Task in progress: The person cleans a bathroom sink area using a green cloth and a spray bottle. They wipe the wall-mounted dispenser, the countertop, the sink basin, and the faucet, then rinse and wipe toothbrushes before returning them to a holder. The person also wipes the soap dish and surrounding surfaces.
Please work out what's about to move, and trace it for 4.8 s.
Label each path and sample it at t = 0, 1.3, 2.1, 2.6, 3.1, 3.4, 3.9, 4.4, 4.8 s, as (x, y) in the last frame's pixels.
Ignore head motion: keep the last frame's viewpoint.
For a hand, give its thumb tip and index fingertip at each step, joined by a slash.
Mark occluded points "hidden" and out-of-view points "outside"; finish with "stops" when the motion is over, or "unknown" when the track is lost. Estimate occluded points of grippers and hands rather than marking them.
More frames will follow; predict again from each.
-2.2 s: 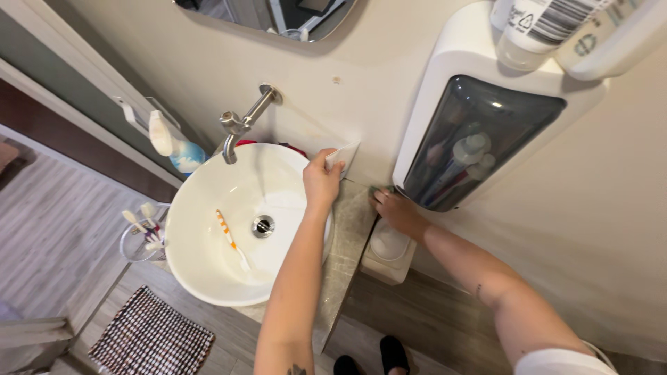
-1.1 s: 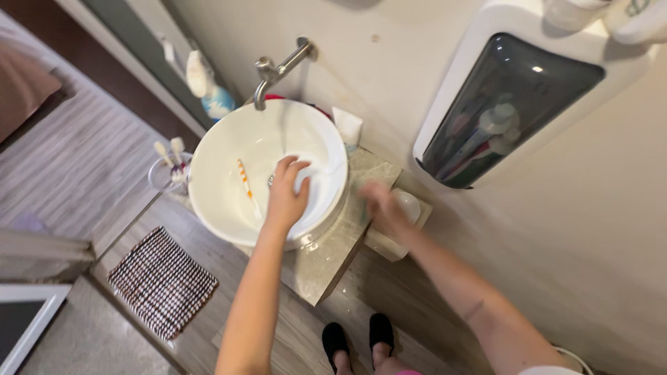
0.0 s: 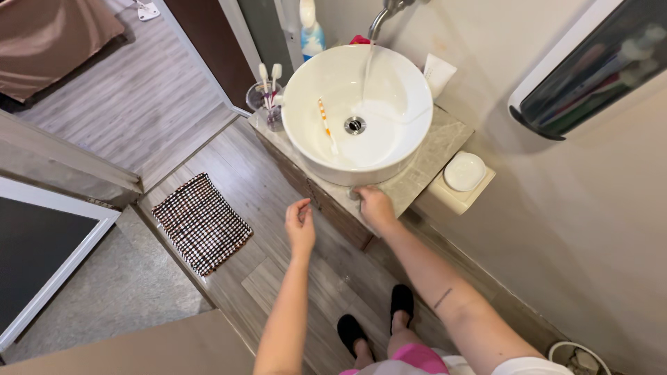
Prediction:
green cloth: (356, 194) (438, 136) (314, 180) (307, 182) (388, 211) (437, 144) (369, 197) (426, 149) (354, 177)
left hand: (309, 211)/(307, 202) (325, 211)/(326, 202) (292, 218)/(292, 209) (277, 235)/(276, 226) (332, 187)/(332, 177) (357, 161)/(351, 146) (357, 155)/(352, 142) (360, 154)/(354, 143) (307, 166)/(308, 156)
right hand: (363, 200)/(355, 192) (429, 148)/(428, 129) (321, 192)/(315, 177) (313, 202)/(317, 197) (398, 228)/(388, 220) (441, 150)/(447, 130) (372, 208)/(370, 198) (426, 153)/(430, 132) (359, 188)/(353, 169)

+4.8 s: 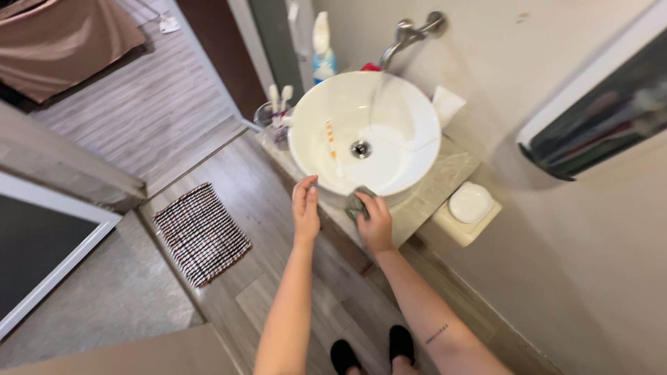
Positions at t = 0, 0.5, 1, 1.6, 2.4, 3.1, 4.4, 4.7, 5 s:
green cloth: (359, 202) (300, 163) (355, 215) (433, 155) (374, 111) (373, 115) (379, 106) (369, 107) (375, 112)
orange and white toothbrush: (332, 149) (332, 149) (332, 149) (332, 149) (332, 149) (332, 149) (332, 149) (338, 133) (348, 135)
left hand: (312, 189)/(315, 178) (249, 238)/(252, 226) (271, 229)/(274, 218) (354, 162)/(351, 151) (337, 144)/(335, 134) (337, 140)/(337, 130) (340, 144)/(334, 132) (340, 149)/(333, 142) (345, 145)/(340, 139)
right hand: (362, 214)/(359, 195) (294, 182)/(298, 178) (353, 231)/(345, 213) (438, 154)/(429, 142) (365, 92)/(362, 94) (373, 105)/(366, 93) (378, 84)/(374, 90) (375, 92)/(369, 89) (369, 95)/(367, 93)

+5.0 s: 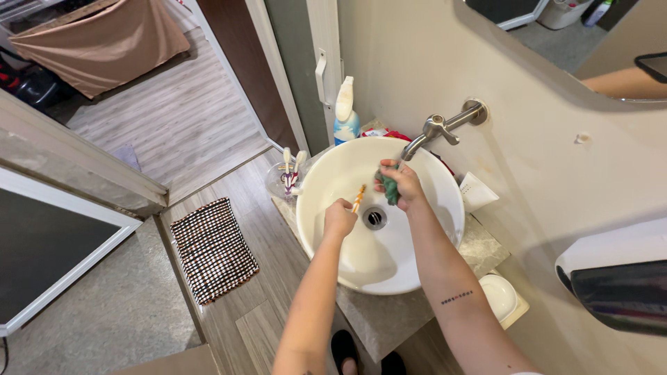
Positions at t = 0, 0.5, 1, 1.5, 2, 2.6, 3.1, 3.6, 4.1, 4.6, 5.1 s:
green cloth: (389, 186) (398, 182) (394, 187) hidden hidden (403, 190) (386, 196) (392, 205) (386, 202) (388, 209) (406, 184)
orange and white toothbrush: (357, 202) (378, 199) (378, 209) (381, 201) (381, 203) (390, 197) (383, 186) (386, 192) (381, 190) (386, 190) (391, 194)
left hand: (353, 215)/(349, 205) (373, 216)/(374, 210) (384, 207)/(382, 198) (383, 205)/(388, 210) (385, 203)/(390, 205) (387, 205)/(391, 199) (381, 197)/(382, 183) (382, 199)/(384, 187) (381, 199)/(384, 186) (384, 206)/(392, 187) (387, 205)/(391, 190)
right hand: (384, 169)/(383, 164) (388, 171)/(387, 169) (389, 168)/(387, 168) (384, 186)/(379, 180) (385, 189)/(380, 182) (416, 167)/(403, 165) (386, 194)/(388, 185) (390, 193)/(391, 187) (385, 193)/(386, 187) (385, 200)/(385, 194) (406, 169)/(409, 162)

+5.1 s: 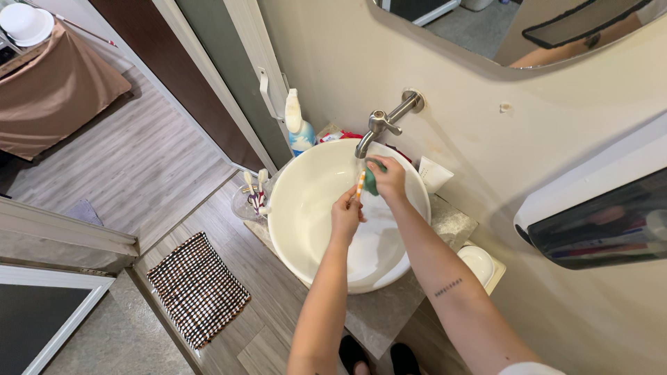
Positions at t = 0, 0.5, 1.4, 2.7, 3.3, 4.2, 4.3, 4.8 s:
green cloth: (372, 177) (368, 169) (366, 209) hidden (362, 208) (362, 208) (362, 208) (366, 175)
orange and white toothbrush: (360, 189) (359, 195) (355, 192) (358, 209) (357, 186) (256, 190) (253, 189) (248, 191)
left hand: (358, 200)/(359, 186) (359, 203)/(358, 192) (356, 198)/(356, 192) (342, 197)/(354, 198) (346, 243)/(338, 223) (255, 209)/(250, 190) (254, 207)/(252, 191) (296, 209)/(301, 197)
right hand: (368, 162)/(370, 155) (363, 168)/(363, 162) (356, 168)/(360, 178) (364, 214)/(353, 209) (354, 191)/(351, 196) (296, 182)/(289, 177) (336, 197)/(326, 198) (370, 179)/(369, 173)

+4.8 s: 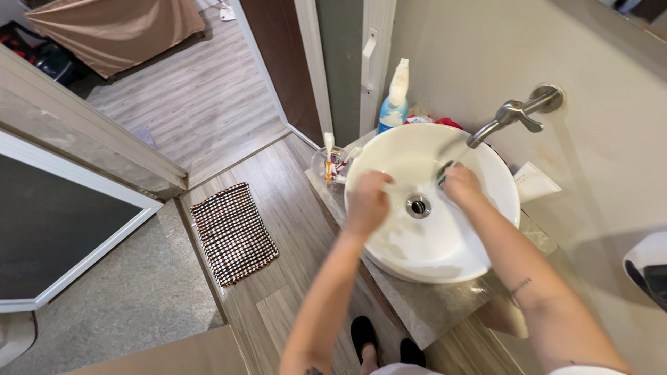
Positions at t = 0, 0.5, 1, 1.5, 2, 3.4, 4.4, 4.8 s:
green cloth: (443, 174) (394, 250) (444, 179) (438, 181) (444, 189) (440, 226) stops
purple and white toothbrush: hidden hidden hidden hidden hidden (349, 165) (442, 205) (437, 203)
left hand: (377, 194)/(387, 183) (397, 204)/(405, 195) (408, 193)/(411, 184) (412, 174)/(434, 171) (436, 168)/(437, 158) (402, 217)/(400, 205) (413, 168)/(422, 158) (413, 170)/(417, 164)
right hand: (445, 179)/(445, 172) (395, 244)/(387, 239) (443, 178)/(454, 169) (450, 169)/(450, 160) (457, 136)/(455, 155) (351, 159)/(351, 147) (448, 205)/(431, 208) (441, 209)/(431, 207)

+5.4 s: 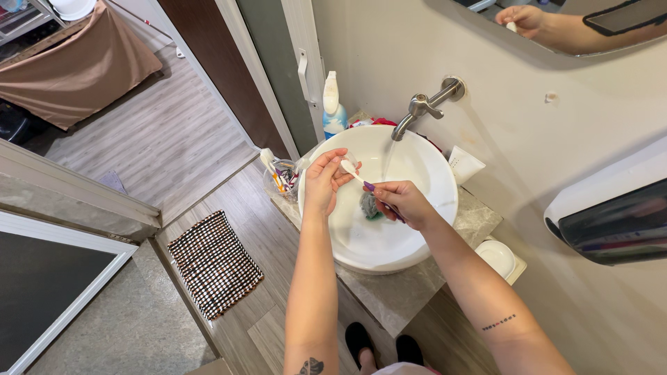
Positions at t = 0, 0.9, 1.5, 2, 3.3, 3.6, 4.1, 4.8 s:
purple and white toothbrush: (371, 189) (385, 191) (405, 196) (411, 210) (358, 150) (370, 138) (370, 153) (414, 151)
left hand: (335, 158)/(345, 152) (353, 178)/(359, 175) (378, 187)/(379, 165) (375, 169)/(377, 163) (341, 131)/(327, 139) (362, 131)/(354, 128) (373, 151)/(376, 148) (384, 221)/(377, 224)
right hand: (376, 191)/(366, 192) (393, 197)/(387, 195) (412, 199)/(402, 196) (424, 206)/(406, 205) (381, 157)/(376, 153) (387, 150)/(385, 155) (384, 166)/(390, 179) (424, 147)/(418, 152)

